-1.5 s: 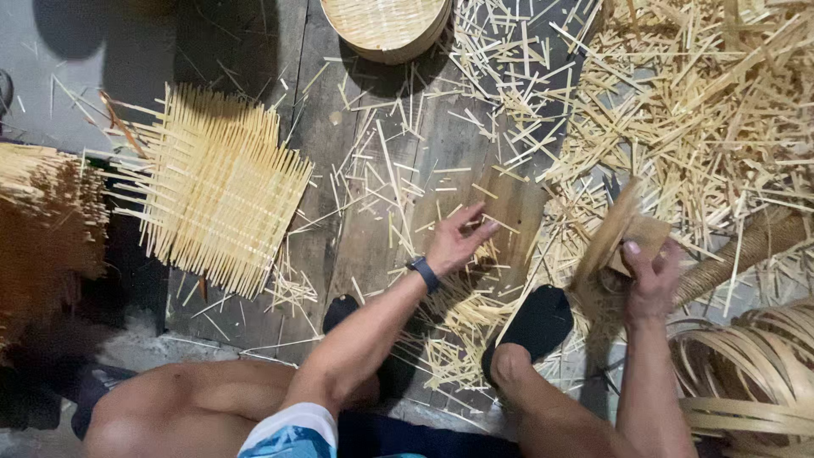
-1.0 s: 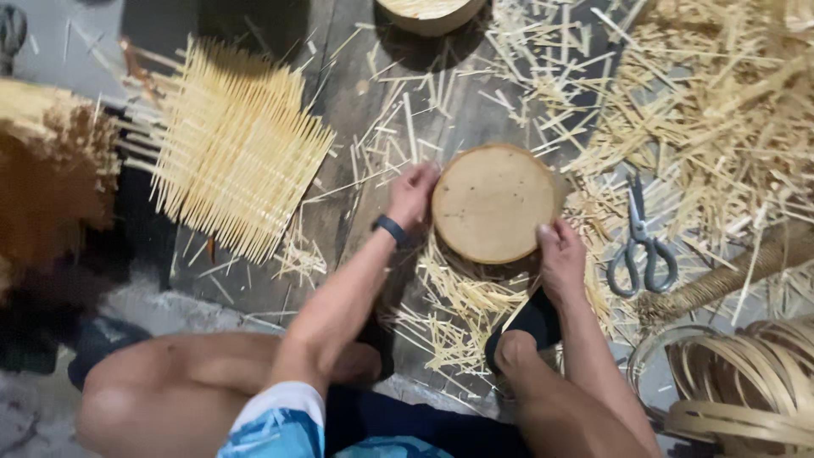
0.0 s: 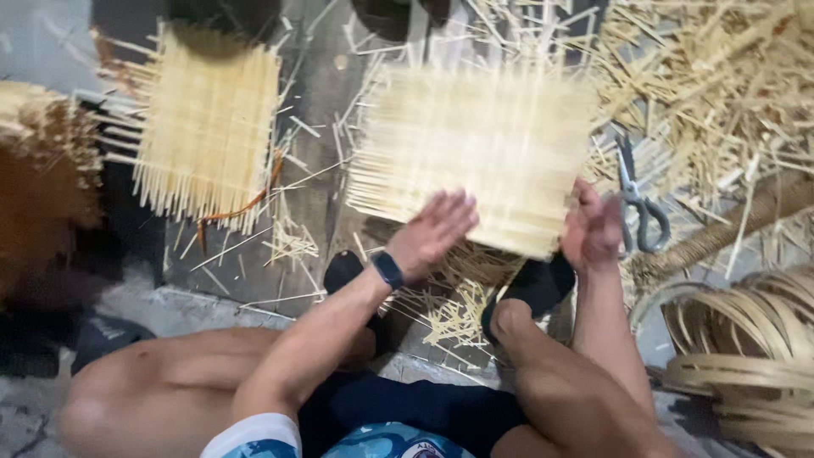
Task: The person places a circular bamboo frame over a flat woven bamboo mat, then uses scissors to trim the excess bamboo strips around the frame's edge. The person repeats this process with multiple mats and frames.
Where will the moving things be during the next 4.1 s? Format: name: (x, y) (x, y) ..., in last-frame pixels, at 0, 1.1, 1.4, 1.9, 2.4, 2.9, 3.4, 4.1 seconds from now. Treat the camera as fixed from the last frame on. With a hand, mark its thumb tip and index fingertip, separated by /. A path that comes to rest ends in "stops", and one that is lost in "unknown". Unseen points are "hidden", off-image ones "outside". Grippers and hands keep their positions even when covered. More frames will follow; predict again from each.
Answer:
woven bamboo mat: (471, 153) (502, 162) (500, 161) (512, 167) stops
thin bamboo ring: hidden hidden hidden hidden hidden outside outside (693, 238)
left hand: (433, 222)/(466, 199) (474, 220)/(514, 181) (469, 237)/(506, 187) (462, 237)/(495, 188) (459, 236)/(491, 189) (464, 234)/(494, 186) (469, 231)/(498, 183) (611, 105)/(620, 139)
right hand: (601, 191)/(570, 181) (570, 198)/(575, 180) (713, 282)/(736, 279) outside outside outside outside (746, 342)/(795, 292)

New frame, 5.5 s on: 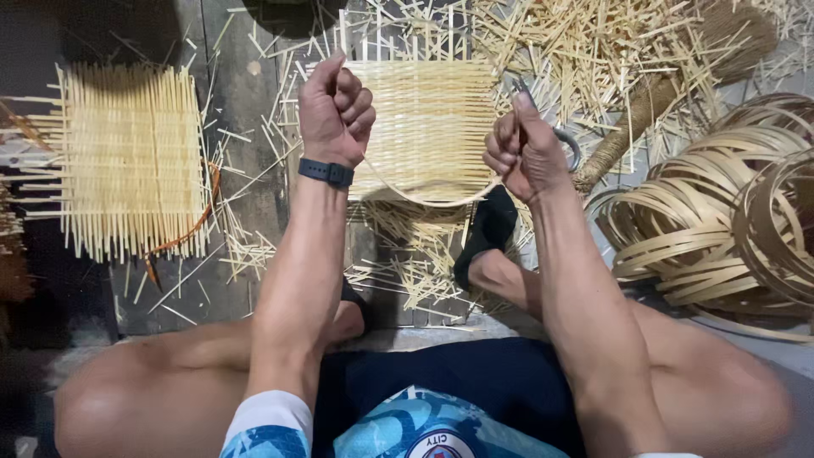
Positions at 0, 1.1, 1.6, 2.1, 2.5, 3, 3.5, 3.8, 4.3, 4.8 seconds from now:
woven bamboo mat: (413, 130) (413, 130) (413, 130) (413, 130) (413, 130) (417, 104) (409, 120) (405, 125) (395, 130) (392, 144)
thin bamboo ring: (430, 134) (397, 130) (403, 133) (404, 129) (402, 136) (413, 118) (412, 125) (406, 131) (398, 130) (397, 145)
left hand: (337, 48)/(334, 82) (343, 134)/(336, 130) (348, 141)/(339, 137) (348, 135)/(341, 128) (368, 88)/(355, 76) (397, 61)/(398, 55) (395, 60)/(388, 82) (391, 70)/(382, 91) (350, 106)/(345, 107) (352, 106)/(353, 111)
right hand: (528, 90)/(513, 132) (453, 129)/(461, 125) (457, 132)/(463, 128) (461, 131)/(464, 130) (394, 174)/(412, 121) (383, 186)/(382, 139) (426, 61)/(424, 74) (430, 67)/(436, 86) (374, 75)/(373, 75) (370, 77)/(380, 94)

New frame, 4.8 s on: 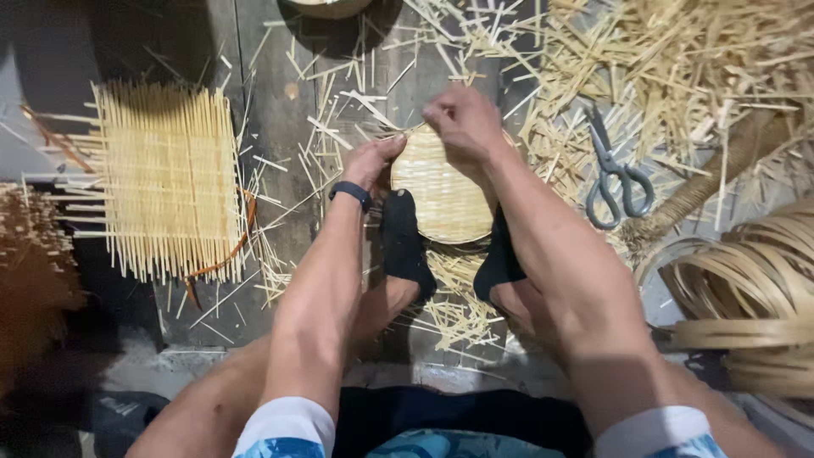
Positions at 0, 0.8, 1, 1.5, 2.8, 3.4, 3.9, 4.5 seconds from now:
round wooden mold with handle: hidden (480, 173) (465, 178) (465, 167) (479, 183) (476, 193) (468, 194) (466, 188)
woven bamboo mat: (445, 184) (486, 182) (472, 179) (465, 171) (480, 188) (478, 195) (466, 194) (460, 185)
gray-handled scissors: (610, 172) (623, 178) (598, 173) (588, 200) (550, 176) (526, 174) (520, 174) (531, 174)
left hand: (404, 134)/(405, 136) (463, 230)/(489, 214) (460, 195)/(428, 156) (482, 192)/(436, 129) (474, 225)/(485, 160) (453, 225)/(501, 185) (487, 220)/(482, 177) (492, 200)/(425, 156)
right hand: (426, 110)/(437, 127) (611, 211)/(619, 206) (589, 209)/(615, 193) (565, 215)/(586, 230) (557, 188)/(573, 179) (546, 186)/(562, 174) (538, 188)/(562, 178) (546, 188)/(567, 169)

